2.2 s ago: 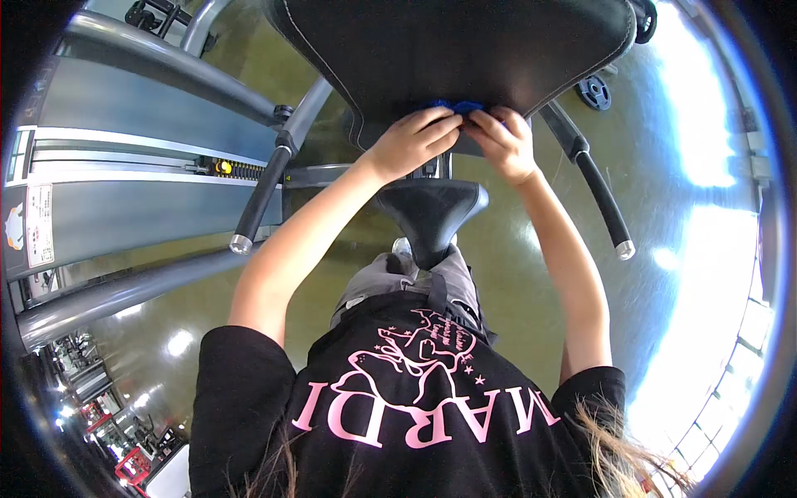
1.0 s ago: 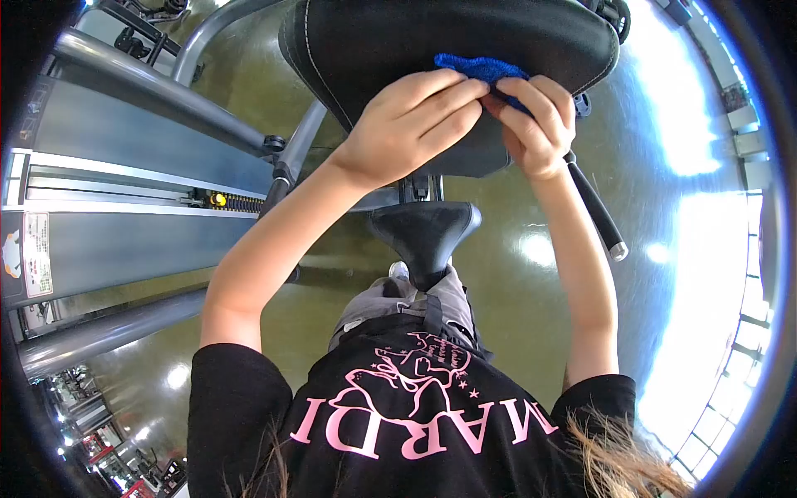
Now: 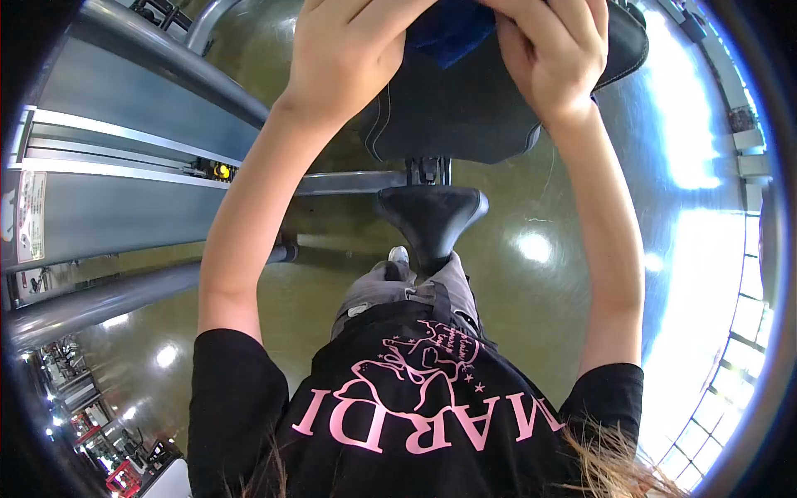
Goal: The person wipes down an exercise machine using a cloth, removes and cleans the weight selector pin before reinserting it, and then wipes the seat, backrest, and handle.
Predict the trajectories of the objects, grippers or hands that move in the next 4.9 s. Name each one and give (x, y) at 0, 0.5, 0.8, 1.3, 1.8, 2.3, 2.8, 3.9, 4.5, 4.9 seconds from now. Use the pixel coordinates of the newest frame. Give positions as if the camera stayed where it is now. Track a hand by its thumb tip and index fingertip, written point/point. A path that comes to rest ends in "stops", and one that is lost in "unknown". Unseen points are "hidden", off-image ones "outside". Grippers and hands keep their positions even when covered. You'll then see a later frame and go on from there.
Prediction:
blue cleaning cloth: (451, 31) (431, 76) (421, 123) (393, 53) (400, 82) (389, 124) (378, 142) (392, 163) (419, 134) (409, 168)
left hand: outside (410, 109)/(422, 100) (405, 150)/(415, 138) (348, 3)/outside (384, 99)/(392, 94) (374, 135)/(382, 127) (369, 156)/(376, 148) (374, 164)/(381, 161) (387, 133)/(402, 128) (390, 166)/(398, 165)
right hand: (489, 1)/outside (449, 106)/(441, 94) (437, 142)/(427, 135) (432, 3)/outside (422, 120)/(403, 98) (400, 144)/(391, 133) (397, 160)/(385, 147) (405, 153)/(409, 153) (439, 128)/(447, 125) (427, 163)/(431, 162)

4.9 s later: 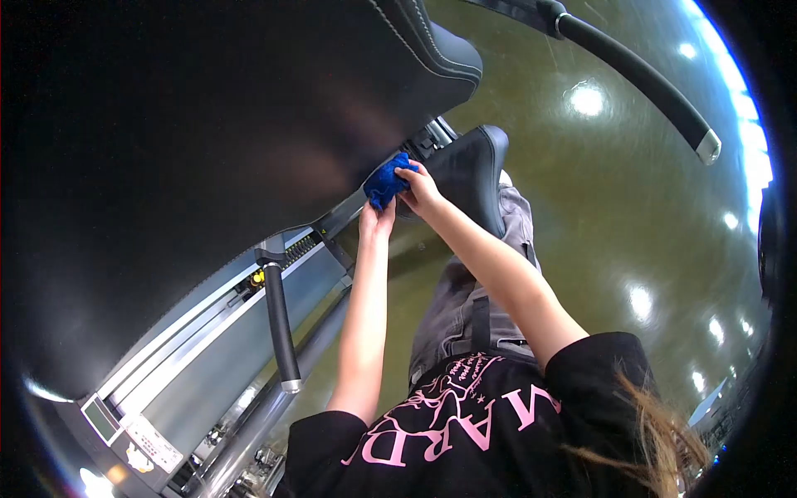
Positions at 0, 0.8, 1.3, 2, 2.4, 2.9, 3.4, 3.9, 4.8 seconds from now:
blue cleaning cloth: (387, 182) (336, 194) (395, 155) (460, 116) (453, 129) outside (456, 50) (467, 97) (567, 34)
left hand: (371, 190)/(378, 181) (301, 222)/(331, 188) (365, 170)/(377, 153) (413, 133)/(417, 123) (421, 137)/(429, 128) (447, 99)/(473, 61) (477, 95)/(488, 80) (465, 117)/(469, 108) (554, 17)/(542, 4)
right hand: (395, 169)/(401, 160) (343, 185)/(360, 152) (405, 134)/(420, 120) (450, 109)/(453, 102) (469, 106)/(475, 98) (429, 10)/outside (462, 35)/(443, 21) (465, 72)/(459, 72) (601, 39)/(578, 23)

